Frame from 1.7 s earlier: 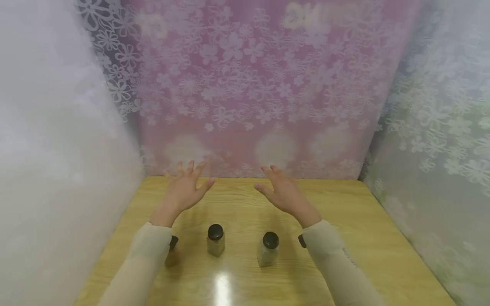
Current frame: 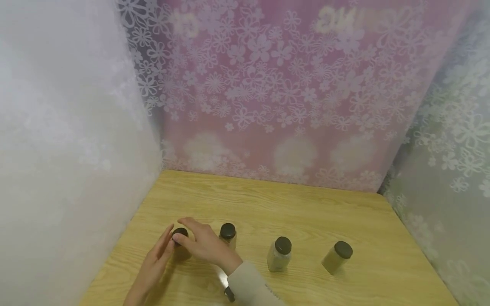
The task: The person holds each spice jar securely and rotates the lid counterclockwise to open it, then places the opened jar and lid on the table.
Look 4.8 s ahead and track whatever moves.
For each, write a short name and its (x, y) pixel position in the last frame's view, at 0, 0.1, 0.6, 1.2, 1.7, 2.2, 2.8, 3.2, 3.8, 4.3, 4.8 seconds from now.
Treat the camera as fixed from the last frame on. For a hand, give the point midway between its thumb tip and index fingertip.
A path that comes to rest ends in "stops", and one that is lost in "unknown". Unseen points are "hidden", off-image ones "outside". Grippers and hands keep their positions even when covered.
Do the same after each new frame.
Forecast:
left hand: (178, 233) (180, 233) (184, 238) stops
right hand: (182, 226) (182, 227) (184, 234) (184, 232) (187, 234) (188, 231) (188, 233) (189, 235) (186, 237) (189, 234) (190, 231)

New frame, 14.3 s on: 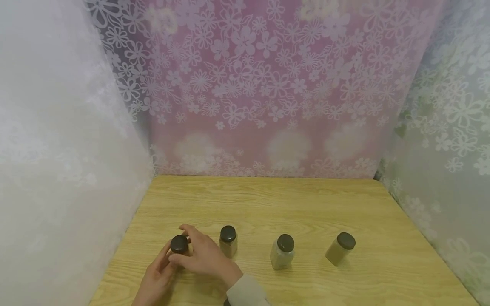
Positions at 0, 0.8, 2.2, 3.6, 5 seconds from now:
black lid of orange-brown spice jar: (179, 243) (179, 244) (180, 244) (185, 269) (191, 298)
right hand: (180, 241) (182, 242) (182, 243) (187, 271) (193, 302)

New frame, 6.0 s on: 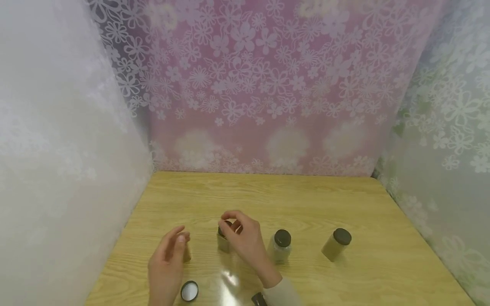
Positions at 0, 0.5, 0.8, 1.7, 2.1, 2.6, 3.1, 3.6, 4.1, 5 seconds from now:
left hand: (189, 230) (227, 228) (230, 231) stops
right hand: (224, 223) (231, 217) (232, 225) (234, 224) (235, 226) (235, 226) (237, 225) (237, 224) (237, 224) (235, 229)

